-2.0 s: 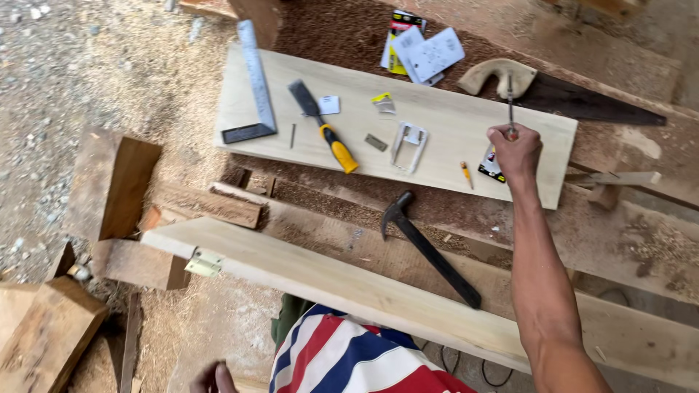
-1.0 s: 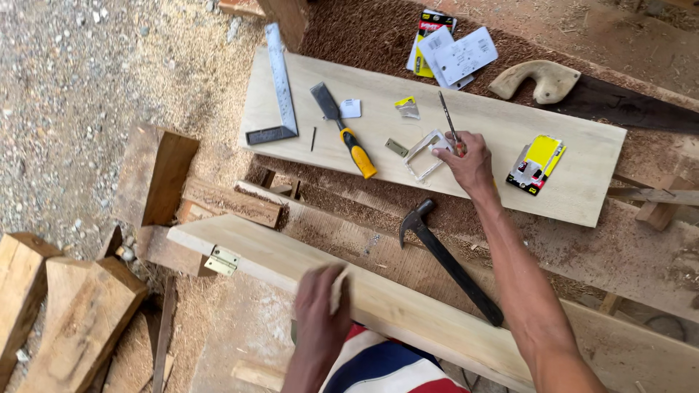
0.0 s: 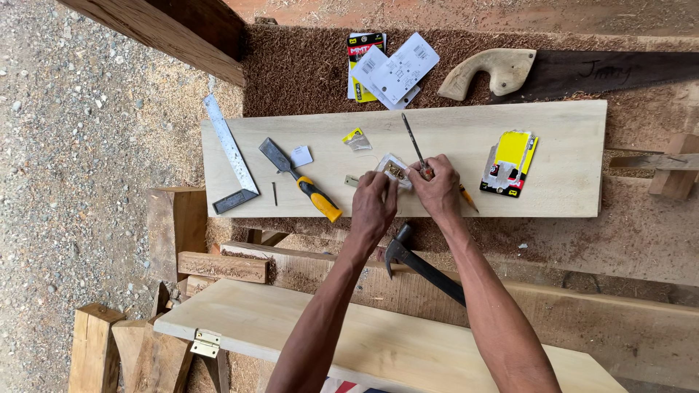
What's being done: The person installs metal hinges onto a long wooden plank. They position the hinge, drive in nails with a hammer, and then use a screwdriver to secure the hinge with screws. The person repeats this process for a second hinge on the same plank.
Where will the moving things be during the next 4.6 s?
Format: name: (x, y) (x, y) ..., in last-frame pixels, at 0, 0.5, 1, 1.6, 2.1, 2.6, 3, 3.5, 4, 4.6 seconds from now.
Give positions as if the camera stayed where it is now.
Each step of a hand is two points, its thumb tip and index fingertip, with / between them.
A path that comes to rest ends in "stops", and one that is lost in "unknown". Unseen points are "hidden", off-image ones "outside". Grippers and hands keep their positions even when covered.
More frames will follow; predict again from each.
red-handled screwdriver: (418, 151) (402, 151) (407, 146) (401, 170) (308, 289) (265, 342) (232, 366) (205, 335) (209, 343) (285, 317)
clear plastic screw pack: (394, 172) (388, 173) (387, 178) (372, 176) stops
brass hinge: (206, 343) (206, 343) (206, 343) (206, 343) (206, 343) (197, 332) (211, 322) (209, 322) (207, 321) (191, 334)
left hand: (398, 183)/(391, 187) (380, 178)/(385, 175) (358, 172)/(357, 169) (160, 343)/(155, 332) (214, 348)/(211, 339) (199, 330)/(209, 318) (212, 297)/(217, 306) (223, 286)/(224, 296) (218, 288)/(220, 297) (210, 339)/(208, 336)
right hand: (407, 171)/(415, 173) (389, 164)/(398, 164) (395, 155)/(408, 159) (408, 203)/(404, 178) (318, 316)/(321, 301) (268, 366)/(266, 341) (231, 379)/(222, 363) (208, 351)/(206, 340) (209, 357)/(209, 341) (294, 342)/(293, 305)

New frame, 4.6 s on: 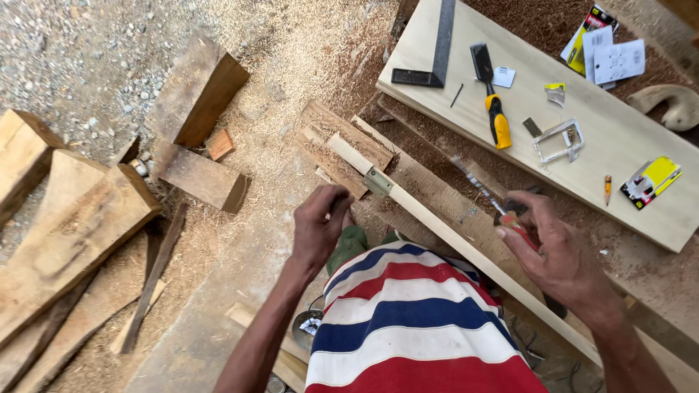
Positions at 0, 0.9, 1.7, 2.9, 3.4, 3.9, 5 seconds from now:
red-handled screwdriver: (497, 206) (469, 213) (430, 184) (420, 180) (437, 184) (451, 183) (452, 180)
long pale wooden plank: (464, 247) (464, 247) (464, 247) (450, 239) (450, 239) stops
left hand: (350, 199)/(351, 196) (385, 194)/(383, 187) (393, 187)/(393, 181) (325, 116)/(348, 119) (333, 120)/(367, 129) stops
right hand: (505, 230)/(510, 199) (488, 234)/(485, 207) (475, 191)/(444, 180) (447, 189)/(468, 177) (474, 189)/(466, 164) (503, 194)/(478, 177) (487, 193)/(489, 173)

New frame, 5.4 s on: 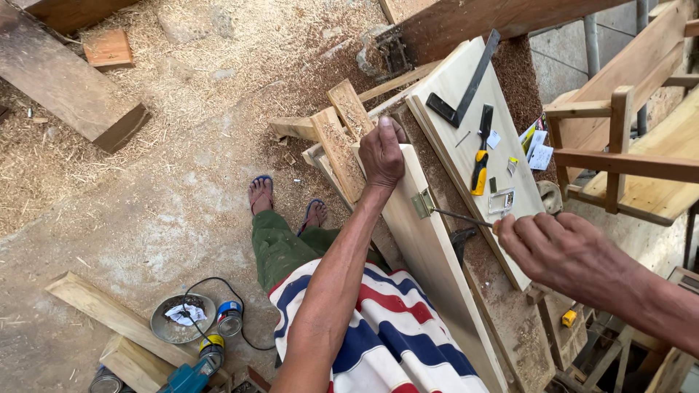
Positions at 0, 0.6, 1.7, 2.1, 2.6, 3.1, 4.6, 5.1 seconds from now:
red-handled screwdriver: (481, 223) (484, 223) (478, 228) (485, 228) (481, 224) (477, 232) (499, 320) (465, 312)
long pale wooden plank: (435, 265) (437, 267) (436, 268) (436, 268) (439, 269) (441, 274) (418, 278) (405, 265)
brass hinge: (423, 203) (423, 203) (423, 203) (423, 203) (423, 203) (423, 203) (424, 204) (452, 213)
left hand: (384, 121)/(402, 141) (382, 121)/(400, 141) (383, 121)/(402, 142) (382, 121)/(401, 140) (384, 122)/(403, 142) (382, 128)/(404, 148) (374, 193)/(377, 198) (396, 201)/(406, 187)
right hand: (523, 246)/(515, 227) (510, 235)/(516, 242) (513, 247)/(513, 223) (506, 247)/(513, 234) (507, 242)/(515, 236) (498, 257)/(516, 249) (486, 325)/(482, 326) (460, 320)/(456, 315)

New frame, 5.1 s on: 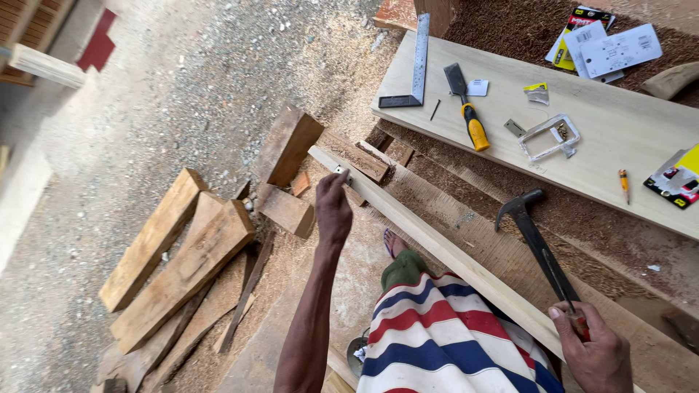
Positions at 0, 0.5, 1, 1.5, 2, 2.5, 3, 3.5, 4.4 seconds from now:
red-handled screwdriver: (571, 303) (560, 306) (558, 299) (588, 305) (624, 324) (618, 313) (601, 297) (604, 257) (651, 375)
long pale wooden plank: (448, 253) (453, 264) (444, 257) (449, 260) (458, 272) (475, 281) (490, 295) (482, 280) (482, 280)
brass hinge: (514, 128) (514, 128) (514, 128) (514, 128) (514, 128) (514, 128) (514, 128) (514, 130) (529, 120)
left hand: (340, 188)/(343, 175) (341, 186)/(341, 189) (326, 180)/(331, 173) (336, 189)/(339, 186) (341, 191)/(343, 190) (330, 199)/(343, 189) (330, 195)/(341, 176) (499, 125)/(506, 119) (525, 118)/(519, 114)
right hand: (556, 314)/(562, 311) (545, 314)/(551, 311) (547, 315)/(551, 313) (569, 318)/(578, 321) (599, 331)/(598, 347) (598, 321)/(606, 337) (587, 314)/(596, 327) (625, 278)/(634, 257) (641, 392)/(639, 366)

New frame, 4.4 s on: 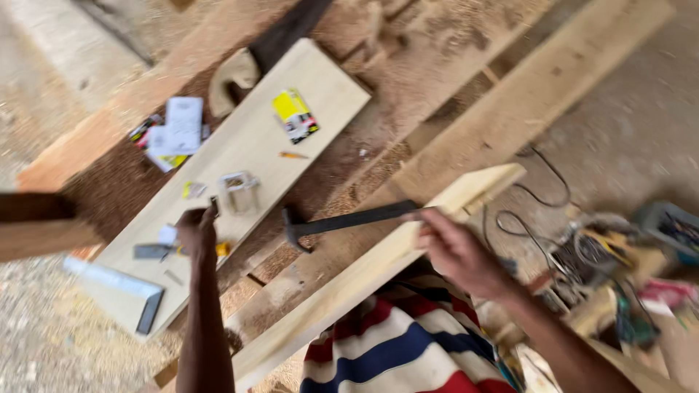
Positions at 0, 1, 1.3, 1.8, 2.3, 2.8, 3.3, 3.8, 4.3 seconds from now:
red-handled screwdriver: (413, 217) (403, 88) (420, 95) stops
yellow and black chisel: (175, 251) (165, 249) outside outside (447, 314) (421, 291) (434, 308) (412, 244) (410, 244)
black claw hammer: (347, 219) (347, 219) (347, 219) (340, 202) (441, 96) (516, 71) (550, 52) (606, 62) (618, 97)
left hand: (214, 205)/(210, 206) (182, 256)/(171, 241) outside (390, 388)/(387, 383) (462, 279)/(445, 284) (469, 252)/(454, 253) (454, 255)/(450, 260) (447, 220)/(436, 215) (448, 220)/(439, 216)
right hand: (421, 233)/(408, 220) (415, 104)/(410, 81) (372, 176)/(357, 157) (336, 214)/(320, 203) (457, 112)/(435, 99) (527, 92)/(496, 84) (561, 78)/(523, 68) (603, 95)/(542, 76) (591, 123)/(538, 115)

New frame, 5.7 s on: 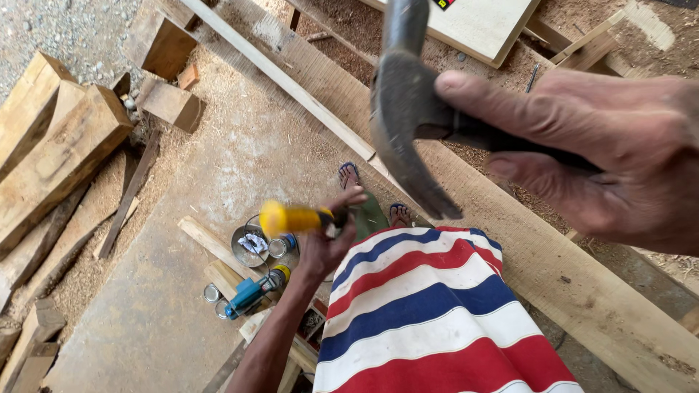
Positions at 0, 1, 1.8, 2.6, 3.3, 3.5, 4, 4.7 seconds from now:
yellow and black chisel: (311, 219) (322, 178) (328, 178) (286, 200) (255, 216) (411, 205) (416, 242) (256, 72)
black claw hammer: (481, 126) (485, 148) (486, 150) (520, 192) (600, 205) (596, 259) (587, 259) (611, 224)
left hand: (354, 219)/(358, 195) (378, 182)/(370, 189) (390, 185)/(387, 190) (399, 203)/(399, 197) (292, 226)/(293, 210) (360, 208)/(376, 171) (362, 233)/(378, 223) (282, 97)/(285, 83)
right hand: (491, 178)/(447, 99) (502, 200)/(464, 116) (505, 206)/(467, 118) (470, 216)/(378, 176) (573, 199)/(588, 190) (581, 223)/(595, 227) (578, 228)/(601, 234) (600, 189)/(609, 184)

